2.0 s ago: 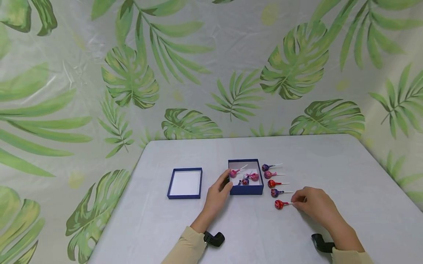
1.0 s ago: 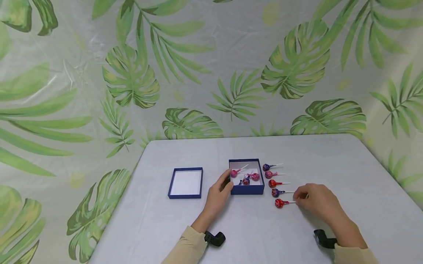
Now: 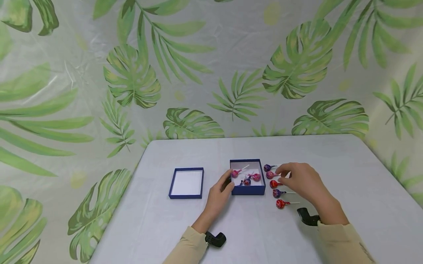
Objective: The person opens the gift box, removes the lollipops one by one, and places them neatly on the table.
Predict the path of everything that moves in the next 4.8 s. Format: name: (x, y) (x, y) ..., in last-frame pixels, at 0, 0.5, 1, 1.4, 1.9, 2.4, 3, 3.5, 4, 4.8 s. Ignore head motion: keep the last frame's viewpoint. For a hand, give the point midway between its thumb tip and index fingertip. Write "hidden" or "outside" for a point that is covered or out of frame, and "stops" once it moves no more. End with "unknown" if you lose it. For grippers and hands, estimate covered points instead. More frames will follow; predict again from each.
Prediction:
pink lollipop: (256, 177) (256, 177) (256, 177) hidden hidden hidden hidden (252, 174) (254, 172) (262, 169)
right hand: (279, 177) (265, 170) (254, 170) (247, 171) (245, 174) (245, 174) (251, 171) (256, 168) (260, 165) (270, 164)

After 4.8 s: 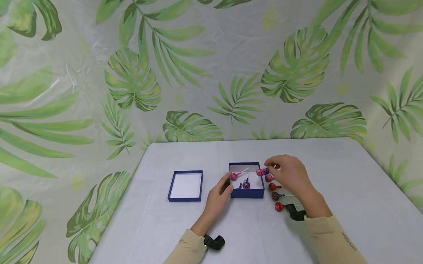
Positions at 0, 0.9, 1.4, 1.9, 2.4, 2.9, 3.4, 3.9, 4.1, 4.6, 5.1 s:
pink lollipop: (260, 172) (275, 173) (278, 178) stops
right hand: (268, 166) (284, 167) (286, 171) (288, 173) (293, 177) (292, 181) (291, 181) (293, 181) (293, 180) stops

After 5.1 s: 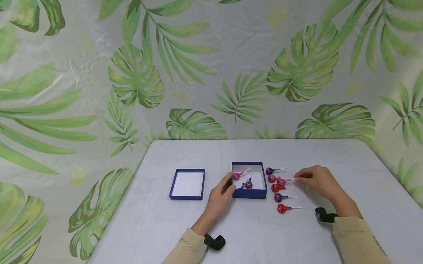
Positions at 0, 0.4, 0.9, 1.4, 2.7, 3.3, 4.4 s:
right hand: (296, 179) (297, 181) (297, 183) (301, 180) (269, 169) (251, 169) (245, 175)

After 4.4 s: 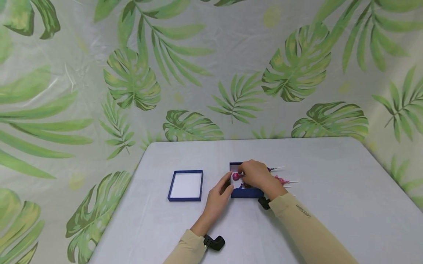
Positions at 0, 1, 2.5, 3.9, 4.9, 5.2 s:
pink lollipop: (237, 176) (239, 176) (262, 166) (276, 171) stops
right hand: (242, 175) (244, 169) (271, 160) (289, 164) (293, 172) (291, 172)

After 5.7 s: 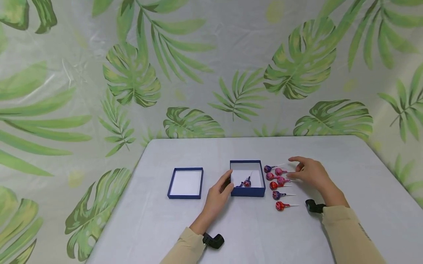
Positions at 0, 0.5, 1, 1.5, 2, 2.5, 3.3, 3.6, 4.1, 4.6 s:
right hand: (289, 167) (287, 167) (287, 168) (290, 167) (298, 182) (297, 177) (270, 167) (256, 172) (251, 179) (248, 182)

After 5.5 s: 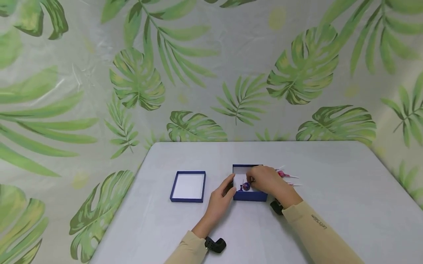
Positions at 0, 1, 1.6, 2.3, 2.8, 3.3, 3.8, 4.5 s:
purple lollipop: (247, 186) (252, 185) (253, 184) (253, 178) (258, 176) (270, 174) (276, 179) (284, 187)
right hand: (253, 183) (256, 177) (259, 176) (262, 172) (268, 170) (279, 169) (287, 174) (295, 182)

